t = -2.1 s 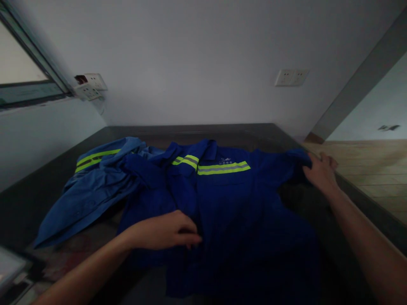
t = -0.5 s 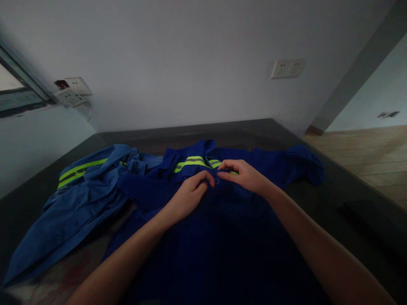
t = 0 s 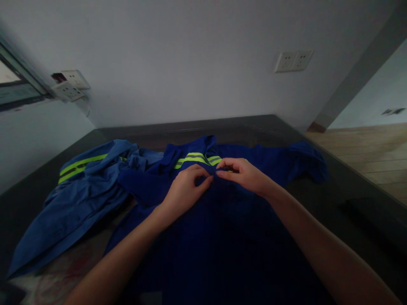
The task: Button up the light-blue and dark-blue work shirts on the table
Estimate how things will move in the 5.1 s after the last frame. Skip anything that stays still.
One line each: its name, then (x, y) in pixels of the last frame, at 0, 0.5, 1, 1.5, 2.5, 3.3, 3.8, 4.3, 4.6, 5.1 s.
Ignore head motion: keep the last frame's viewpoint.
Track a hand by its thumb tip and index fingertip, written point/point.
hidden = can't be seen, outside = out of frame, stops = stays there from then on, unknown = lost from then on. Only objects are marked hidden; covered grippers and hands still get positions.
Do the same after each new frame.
left hand: (213, 178)/(212, 183) (216, 176)/(213, 180) (210, 176)/(210, 179) (213, 177)/(212, 172) (212, 178)/(207, 180) (233, 217)/(233, 219) (214, 178)/(212, 190) (210, 178)/(200, 184) (217, 186)/(206, 191) (217, 187)/(215, 180)
right hand: (216, 174)/(218, 177) (217, 174)/(217, 174) (216, 177)/(220, 177) (218, 176)/(216, 175) (219, 176)/(212, 177) (228, 186)/(221, 192) (227, 182)/(220, 187) (213, 208)/(205, 214) (225, 169)/(208, 161) (224, 180)/(222, 178)

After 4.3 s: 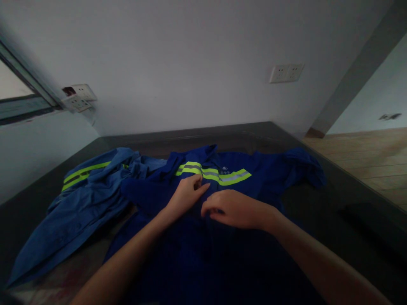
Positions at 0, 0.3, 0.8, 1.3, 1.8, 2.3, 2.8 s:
left hand: (209, 184)/(199, 189) (215, 191)/(204, 196) (215, 193)/(213, 185) (207, 187)/(213, 187) (213, 184)/(210, 187) (213, 186)/(213, 184) (215, 190)/(213, 190)
right hand: (212, 213)/(203, 220) (222, 175)/(206, 167) (222, 185)/(220, 183) (219, 184)/(221, 184) (218, 187)/(220, 186) (219, 184)/(218, 182) (220, 189)/(214, 191)

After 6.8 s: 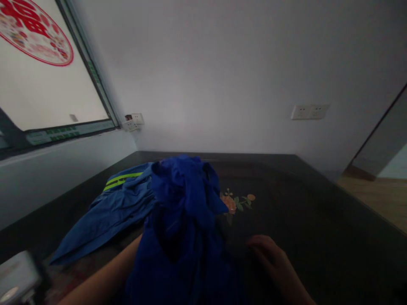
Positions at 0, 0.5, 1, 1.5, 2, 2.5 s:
dark-blue work shirt with reflective stripes: hidden hidden (117, 197) (126, 198) stops
right hand: (254, 249)/(248, 251) (250, 253)/(245, 253) (249, 254)/(244, 254) (247, 252)/(242, 253) (250, 248)/(243, 246) (223, 233)/(217, 224)

